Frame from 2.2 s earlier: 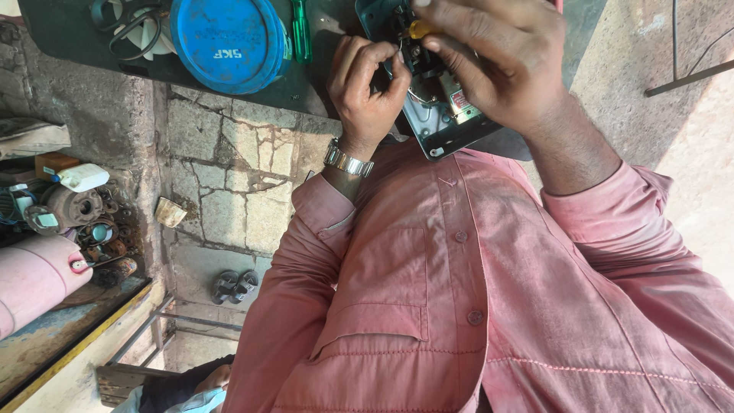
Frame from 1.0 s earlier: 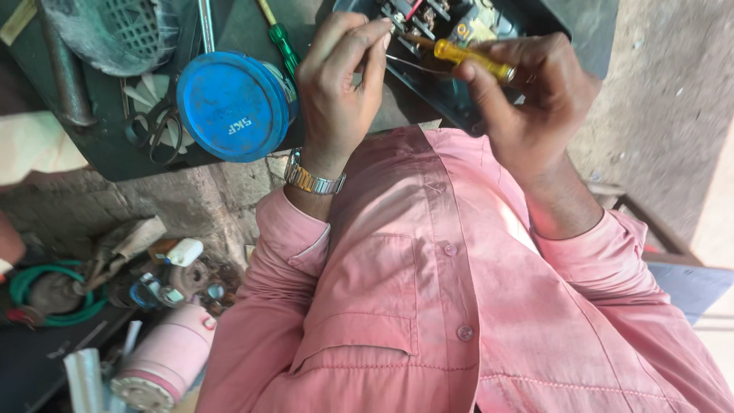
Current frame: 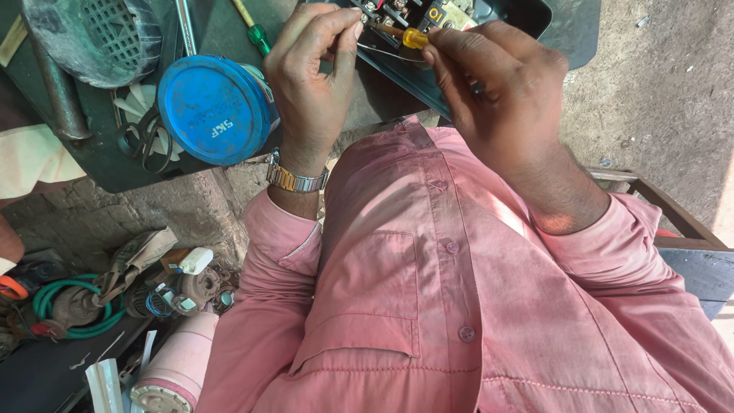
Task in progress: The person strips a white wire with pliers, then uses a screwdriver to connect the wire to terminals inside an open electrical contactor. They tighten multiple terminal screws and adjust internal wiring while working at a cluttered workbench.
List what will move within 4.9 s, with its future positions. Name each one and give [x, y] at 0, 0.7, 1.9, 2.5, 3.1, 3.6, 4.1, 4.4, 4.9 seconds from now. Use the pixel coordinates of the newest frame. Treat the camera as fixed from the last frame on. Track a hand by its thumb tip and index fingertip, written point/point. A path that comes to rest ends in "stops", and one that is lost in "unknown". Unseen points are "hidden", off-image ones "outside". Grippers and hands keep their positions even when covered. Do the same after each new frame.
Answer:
yellow-handled screwdriver: [415, 39] [420, 47] [401, 53] [391, 59] [380, 58] [374, 60] [381, 56] [377, 56] [367, 61]
short white wire: [384, 52] [384, 48] [359, 81] [355, 86] [358, 87] [359, 88] [360, 87] [359, 86] [351, 89]
left hand: [359, 23]/[356, 15] [358, 23]/[355, 12] [333, 58]/[326, 53] [331, 62]/[326, 58] [328, 63]/[322, 59] [333, 60]/[326, 55] [331, 62]/[324, 55] [331, 60]/[322, 62] [328, 62]/[308, 71]
right hand: [437, 53]/[440, 38] [438, 63]/[441, 53] [430, 63]/[435, 65] [415, 67]/[417, 62] [404, 67]/[402, 57] [393, 70]/[393, 58] [401, 67]/[402, 55] [396, 67]/[398, 55] [386, 70]/[388, 62]

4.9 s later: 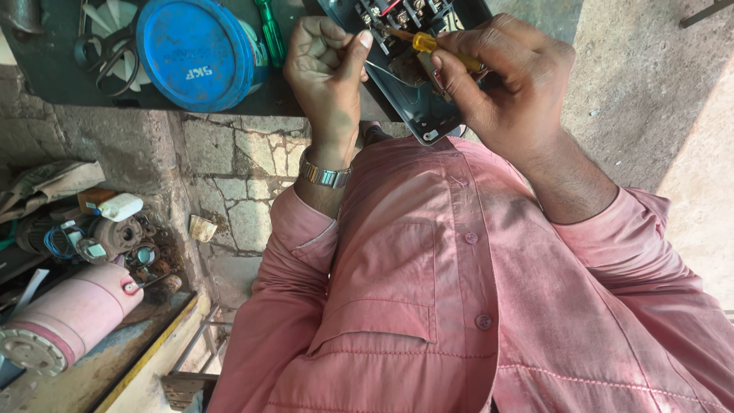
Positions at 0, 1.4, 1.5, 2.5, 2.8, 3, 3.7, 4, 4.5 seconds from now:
yellow-handled screwdriver: [429, 44] [419, 26] [422, 23] [432, 24] [445, 20] [449, 7] outside outside outside
short white wire: [382, 70] [383, 64] [383, 65] [393, 70] [395, 70] [396, 71] [366, 67] [374, 70] [377, 71]
left hand: [366, 35]/[343, 39] [370, 30]/[355, 37] [366, 33]/[353, 32] [370, 32]/[361, 51] [372, 31]/[364, 38] [371, 30]/[362, 18] [356, 34]/[347, 28] [364, 32]/[354, 25] [369, 35]/[350, 1]
right hand: [445, 58]/[450, 51] [424, 29]/[425, 9] [432, 28]/[432, 8] [432, 23]/outside [417, 18]/outside [408, 6]/outside outside outside outside

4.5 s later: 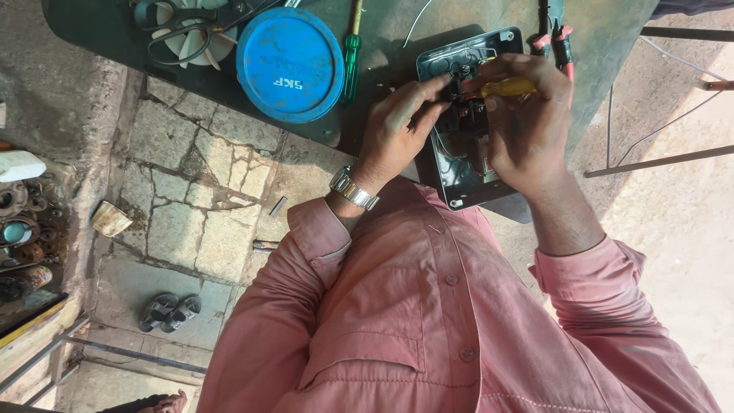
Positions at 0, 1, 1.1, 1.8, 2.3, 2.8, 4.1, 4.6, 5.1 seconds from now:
yellow-handled screwdriver: [505, 88] [474, 102] [478, 100] [481, 94] [485, 90] [478, 89] [465, 86] stops
short white wire: [439, 139] [439, 158] [441, 158] [447, 151] [447, 151] [445, 147] [429, 126] stops
left hand: [441, 108]/[443, 80] [444, 113]/[446, 91] [442, 113]/[447, 92] [449, 111]/[456, 89] [447, 111]/[453, 89] [443, 108]/[458, 87] [447, 84]/[458, 71] [526, 16]/outside [343, 246]/[341, 232]
right hand: [478, 80]/[508, 37] [485, 101]/[486, 66] [481, 99]/[489, 62] [478, 91]/[479, 50] [482, 96]/[482, 60] [477, 100]/[475, 61] [469, 97]/[461, 67] [488, 93]/[469, 63] [473, 100]/[459, 72]

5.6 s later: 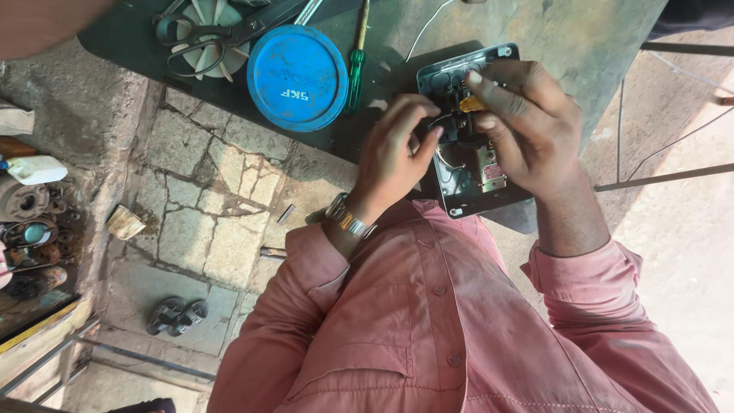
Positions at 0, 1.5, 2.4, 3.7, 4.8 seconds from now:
yellow-handled screwdriver: [471, 104] [492, 103] [473, 82] [477, 96] [473, 109]
short white wire: [438, 149] [425, 161] [429, 164] [435, 159] [435, 166]
left hand: [438, 130]/[433, 115] [443, 121]/[450, 96] [442, 121]/[440, 112] [443, 124]/[443, 110] [438, 122]/[438, 105]
right hand: [474, 110]/[473, 80] [501, 112]/[443, 98] [500, 106]/[475, 100] [509, 115]/[474, 102] [473, 103]/[484, 111]

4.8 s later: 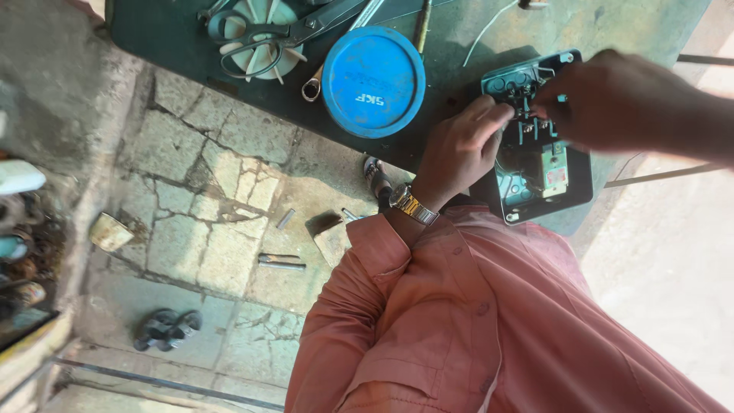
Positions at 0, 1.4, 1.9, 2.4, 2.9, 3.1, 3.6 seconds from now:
yellow-handled screwdriver: [534, 111] [584, 139] [590, 143] [533, 22] stops
open black contactor box: [536, 137] [561, 134] [552, 133] [552, 133] [524, 126] [529, 126] [534, 122]
short white wire: [500, 168] [507, 147] stops
left hand: [503, 124]/[509, 107] [522, 116]/[556, 95] [512, 126]/[535, 96] [481, 171]/[478, 150] [494, 170]/[477, 143] [498, 169]/[480, 144] [501, 170]/[491, 139]
right hand: [542, 106]/[547, 114] [598, 146]/[596, 131] [599, 149]/[605, 136] [624, 94]/[643, 54] [563, 136]/[559, 114] [565, 137]/[561, 113] [569, 133]/[566, 107]

